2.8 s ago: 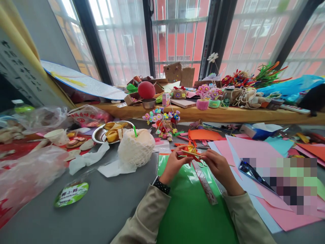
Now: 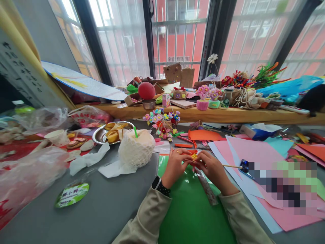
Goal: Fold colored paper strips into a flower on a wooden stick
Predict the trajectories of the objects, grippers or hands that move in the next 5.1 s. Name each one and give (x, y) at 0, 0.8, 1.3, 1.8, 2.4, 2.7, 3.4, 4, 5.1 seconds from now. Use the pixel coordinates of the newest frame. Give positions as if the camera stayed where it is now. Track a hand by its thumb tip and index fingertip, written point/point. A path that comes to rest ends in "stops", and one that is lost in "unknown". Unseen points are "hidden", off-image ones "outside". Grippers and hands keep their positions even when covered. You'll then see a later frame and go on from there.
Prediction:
wooden stick: (213, 164) (213, 169) (211, 167) (201, 164) (196, 165) (196, 166) (199, 163) (196, 159) (200, 165)
left hand: (192, 161)/(195, 160) (192, 166)/(194, 166) (193, 167)/(195, 167) (173, 144)/(176, 141) (187, 153)/(190, 140) (189, 159)/(193, 147) (187, 153)/(191, 150) (189, 153)/(190, 154) (192, 156)/(194, 155)
right hand: (195, 161)/(196, 163) (194, 164)/(200, 170) (194, 164)/(200, 170) (193, 163)/(200, 165) (193, 164)/(197, 164) (193, 165)/(197, 165) (195, 161)/(200, 164) (195, 158)/(201, 159) (195, 163)/(203, 168)

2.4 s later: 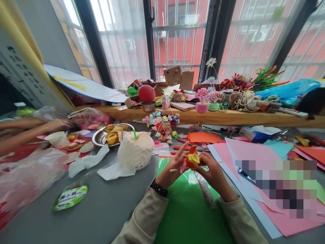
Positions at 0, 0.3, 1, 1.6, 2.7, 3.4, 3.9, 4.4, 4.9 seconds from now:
wooden stick: (196, 167) (195, 169) (198, 166) (196, 161) (199, 167) (198, 164) (199, 161) stops
left hand: (186, 156)/(189, 142) (188, 161)/(192, 149) (186, 156)/(190, 152) (188, 155)/(189, 156) (191, 159)/(193, 157) (191, 159)/(192, 157) (190, 160)/(193, 159) (188, 156)/(194, 155) (190, 158)/(192, 158)
right hand: (192, 166)/(196, 167) (192, 168)/(196, 168) (194, 163)/(200, 166) (195, 160)/(200, 162) (194, 166)/(202, 170) (195, 162)/(199, 166) (195, 159)/(199, 162) stops

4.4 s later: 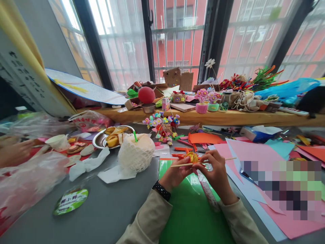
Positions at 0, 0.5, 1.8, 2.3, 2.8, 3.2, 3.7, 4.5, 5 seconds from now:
wooden stick: (203, 163) (203, 162) (203, 160) (206, 161) (204, 164) (213, 171) (215, 176) (220, 171) (222, 169)
left hand: (189, 158)/(194, 156) (191, 160)/(193, 159) (192, 160)/(195, 156) (189, 158)/(188, 146) (189, 156)/(187, 145) (196, 163)/(186, 144) (195, 163)/(182, 143) (196, 166)/(193, 149) (195, 168)/(194, 153)
right hand: (195, 162)/(200, 163) (198, 161)/(201, 163) (198, 159)/(202, 161) (197, 164)/(199, 152) (198, 163)/(198, 151) (198, 160)/(200, 150) (199, 161)/(198, 152) (199, 163)/(198, 152) (198, 165)/(199, 158)

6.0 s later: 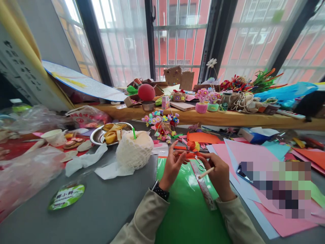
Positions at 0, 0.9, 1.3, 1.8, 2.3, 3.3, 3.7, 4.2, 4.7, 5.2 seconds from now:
yellow and red paper flower: (193, 148) (192, 158) (193, 163) (196, 163) (196, 160) (193, 161) (193, 161) (193, 161) (197, 161) (200, 160)
wooden stick: (207, 172) (194, 179) (195, 177) (200, 168) (206, 173) (213, 177) (213, 177) (214, 178) (223, 168) (231, 159)
left hand: (185, 153)/(179, 142) (192, 163)/(191, 156) (188, 160)/(190, 161) (197, 169)/(201, 169) (195, 164)/(194, 160) (193, 161)/(193, 157) (193, 161)/(193, 157) (192, 161)/(193, 157) (192, 159)/(191, 154) (194, 160)/(194, 154)
right hand: (200, 158)/(200, 156) (193, 162)/(194, 165) (192, 162)/(191, 161) (198, 161)/(194, 156) (198, 159)/(196, 157) (197, 161)/(195, 157) (197, 160)/(195, 157) (197, 161)/(195, 157) (201, 157)/(200, 154) (208, 153)/(206, 152)

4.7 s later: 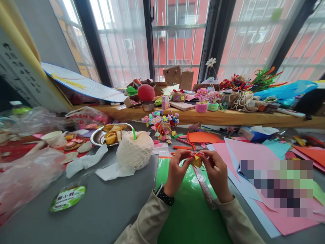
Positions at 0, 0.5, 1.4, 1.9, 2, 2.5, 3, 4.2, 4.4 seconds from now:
yellow and red paper flower: (197, 161) (201, 159) (197, 159) (197, 160) (198, 161) (195, 162) (195, 162) (193, 179) (193, 179)
wooden stick: (223, 167) (232, 158) (229, 159) (222, 155) (221, 157) (206, 172) (206, 173) (213, 165) (212, 164)
left hand: (193, 158)/(192, 153) (195, 159)/(194, 154) (190, 156)/(192, 155) (191, 157)/(194, 157) (188, 156)/(191, 152) (192, 160)/(195, 155) (192, 161)/(196, 155) (194, 172)/(192, 168) (194, 173)/(192, 168)
right hand: (201, 156)/(201, 154) (208, 152)/(206, 151) (208, 153)/(206, 152) (204, 153)/(204, 153) (204, 154)/(203, 153) (199, 158)/(198, 155) (198, 158)/(196, 156) (193, 166)/(196, 171) (192, 166)/(196, 171)

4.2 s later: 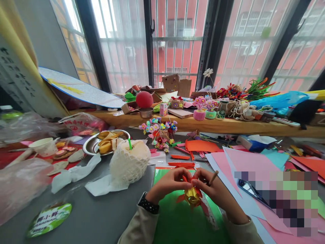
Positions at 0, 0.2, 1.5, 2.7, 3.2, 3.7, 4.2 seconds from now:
wooden stick: (213, 178) (212, 178) (212, 180) (213, 179) (206, 178) stops

